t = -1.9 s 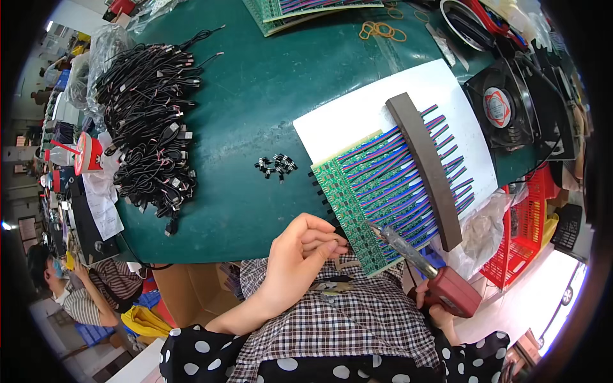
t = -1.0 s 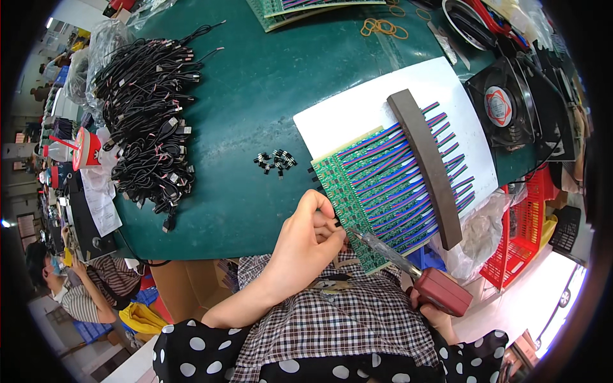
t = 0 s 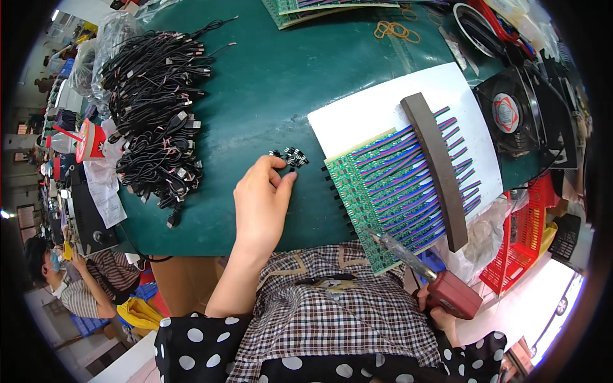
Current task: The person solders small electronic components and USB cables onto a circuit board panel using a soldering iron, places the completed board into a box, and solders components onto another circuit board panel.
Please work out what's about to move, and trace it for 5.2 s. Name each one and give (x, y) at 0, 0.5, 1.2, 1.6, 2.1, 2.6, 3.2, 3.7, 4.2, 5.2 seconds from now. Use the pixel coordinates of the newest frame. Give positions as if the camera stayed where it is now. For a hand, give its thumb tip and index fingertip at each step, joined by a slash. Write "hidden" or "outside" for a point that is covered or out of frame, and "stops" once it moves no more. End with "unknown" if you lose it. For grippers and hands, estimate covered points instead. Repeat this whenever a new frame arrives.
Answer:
small black component: (290, 169) (296, 189) (352, 237) stops
small black component: hidden hidden hidden hidden hidden hidden hidden (272, 162) (267, 163) (320, 232)
left hand: (286, 176)/(279, 169) (291, 195)/(294, 179) (350, 242)/(345, 235) (352, 244)/(345, 239) (351, 243)/(346, 239) (352, 244)/(347, 239) (293, 193)/(287, 183) (268, 165)/(262, 160) (262, 167)/(258, 161) (310, 231)/(312, 222)

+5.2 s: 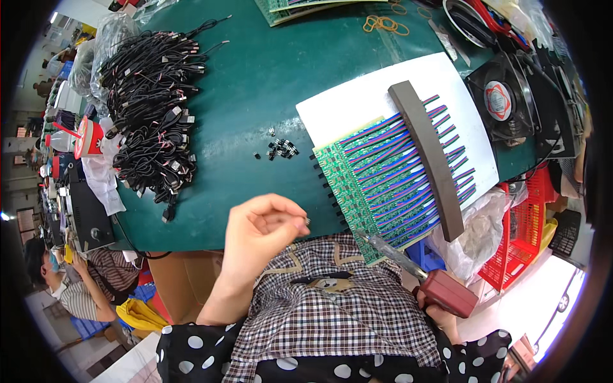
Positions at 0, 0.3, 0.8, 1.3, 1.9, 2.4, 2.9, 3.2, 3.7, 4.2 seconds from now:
red soldering gun: (434, 283) (441, 281) (440, 283) (435, 283) (433, 284) (450, 277) (436, 282) (444, 281) (440, 286) (433, 284)
small black component: (306, 220) (344, 247) (350, 235) (348, 233) (347, 230) (348, 230) (348, 230) (348, 230) hidden hidden
small black component: (257, 155) (257, 155) (257, 155) (257, 155) (257, 155) (257, 155) (262, 162) (346, 255) (351, 240) (348, 237)
left hand: (299, 222)/(301, 213) (340, 249)/(334, 241) (349, 241)/(335, 235) (347, 238)/(335, 232) (348, 235)/(336, 233) (279, 181)/(268, 168) (258, 166)/(257, 159) (338, 255)/(338, 248) (351, 247)/(338, 234) (349, 244)/(339, 232)
right hand: (416, 310)/(422, 282) (417, 307)/(420, 290) (421, 308)/(422, 293) (425, 312)/(420, 290) (420, 312)/(423, 282) (440, 309)/(435, 276) (420, 313)/(420, 289) (436, 311)/(425, 288) (431, 315)/(424, 295) (424, 314)/(420, 284)

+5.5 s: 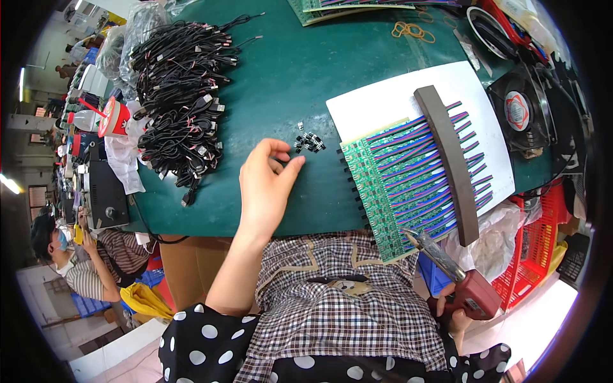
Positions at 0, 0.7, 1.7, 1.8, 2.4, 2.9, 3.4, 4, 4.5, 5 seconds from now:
red soldering gun: (466, 283) (460, 291) (445, 297) (445, 297) (450, 299) (454, 298) (462, 296) (458, 297) (451, 300) (447, 297)
small black component: (296, 153) (370, 247) (368, 242) (368, 242) (368, 241) (370, 244) (370, 244) hidden hidden hidden
small black component: hidden hidden hidden hidden hidden (306, 137) (289, 152) (375, 262) (374, 253) (373, 253)
left hand: (301, 162)/(290, 152) (361, 250)/(365, 243) (371, 252)/(367, 236) (371, 252)/(367, 236) (372, 251)/(369, 234) (301, 142)/(295, 136) (287, 159)/(286, 155) (367, 267)/(372, 260) (371, 258)/(368, 248) (372, 258)/(368, 248)
right hand: (457, 319)/(450, 283) (452, 324)/(440, 290) (434, 327)/(433, 297) (435, 327)/(434, 296) (432, 327)/(438, 298) (440, 330)/(435, 302) (451, 330)/(444, 296) (450, 330)/(441, 298) (442, 329)/(433, 305) (438, 326)/(432, 299)

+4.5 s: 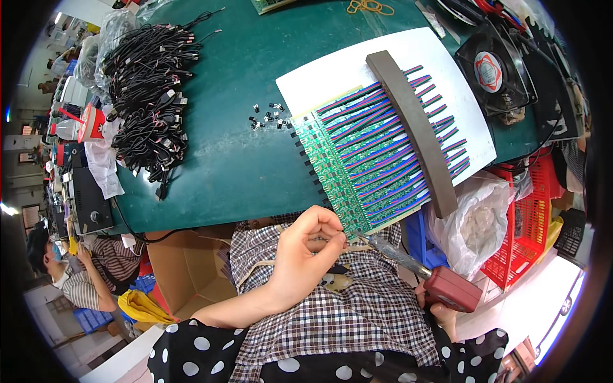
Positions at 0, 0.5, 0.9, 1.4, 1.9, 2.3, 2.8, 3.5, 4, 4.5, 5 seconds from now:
red soldering gun: (438, 280) (433, 277) (435, 279) (431, 281) (461, 266) (464, 250) (459, 242) (465, 242) (438, 233) (420, 221) (419, 218)
black coiled USB cable: hidden hidden hidden hidden hidden (165, 175) (172, 169) (170, 164) (285, 140) (290, 144) (293, 145)
left hand: (341, 238)/(337, 228) (342, 238)/(336, 228) (342, 235)/(337, 227) (342, 236)/(334, 230) (346, 233)/(340, 225) (182, 180)/(167, 178) (185, 163)/(181, 160) (171, 159)/(168, 154) (304, 135)/(299, 135) (305, 136)/(300, 135) (307, 139)/(302, 136)
right hand: (430, 311)/(419, 286) (426, 308)/(418, 280) (427, 311)/(419, 282) (417, 310)/(423, 278) (449, 305)/(441, 269) (457, 289)/(454, 251) (458, 280)/(454, 238) (456, 283)/(452, 238) (405, 265)/(410, 238) (392, 258)/(396, 235) (396, 249)/(403, 229)

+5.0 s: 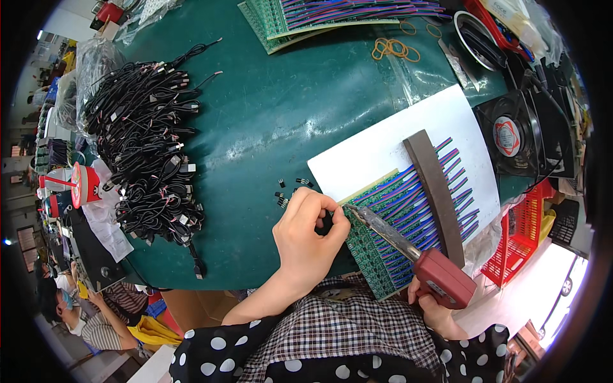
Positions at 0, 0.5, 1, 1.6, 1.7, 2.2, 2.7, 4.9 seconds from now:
red soldering gun: (429, 265) (436, 278) (438, 271) (429, 269) (427, 269) (450, 266) (437, 263) (538, 258)
black coiled USB cable: (324, 223) (324, 223) (316, 227) (323, 233) (324, 232) (323, 231) (321, 230) (306, 235)
left hand: (335, 212)/(332, 213) (336, 212)/(331, 213) (330, 215)/(334, 207) (327, 228)/(340, 213) (327, 227)/(339, 211) (334, 231)/(343, 216) (329, 232)/(341, 210) (209, 276)/(196, 275)
right hand: (410, 294)/(414, 273) (409, 312)/(427, 274) (423, 304)/(420, 275) (407, 303)/(414, 272) (404, 300)/(411, 276) (437, 302)/(429, 268) (420, 298)/(424, 267) (519, 303)/(514, 266)

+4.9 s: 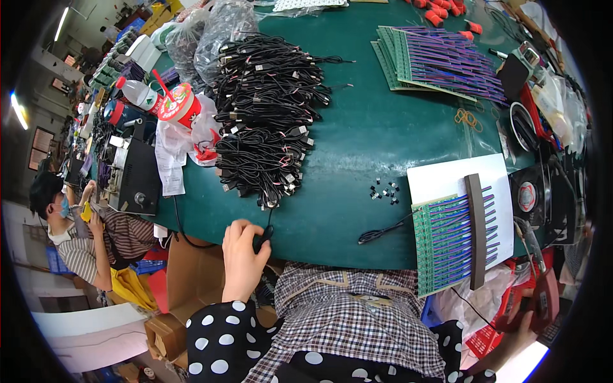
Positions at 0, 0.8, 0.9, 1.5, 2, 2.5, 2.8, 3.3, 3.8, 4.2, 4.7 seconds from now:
red soldering gun: (542, 287) (513, 294) (512, 292) (469, 281) (490, 270) (482, 268) (482, 282) (459, 299) (455, 296) (461, 301) (464, 300)
black coiled USB cable: (262, 238) (384, 241) (389, 250) (412, 292) (423, 288) (420, 285) (404, 240) (409, 235) stops
left hand: (272, 242)/(261, 235) (394, 246)/(397, 243) (401, 255)/(404, 253) (433, 298)/(430, 304) (432, 293)/(436, 290) (433, 288)/(434, 287) (421, 238)/(422, 233) (421, 226)/(422, 224) stops
right hand: (528, 316)/(523, 298) (494, 325)/(500, 298) (485, 324)/(493, 296) (424, 300)/(460, 268) (450, 299)/(471, 273) (441, 292)/(464, 270) (463, 308)/(474, 281) (435, 319)/(450, 289) (436, 318)/(452, 287) (439, 322)/(450, 294) (451, 321)/(450, 298)

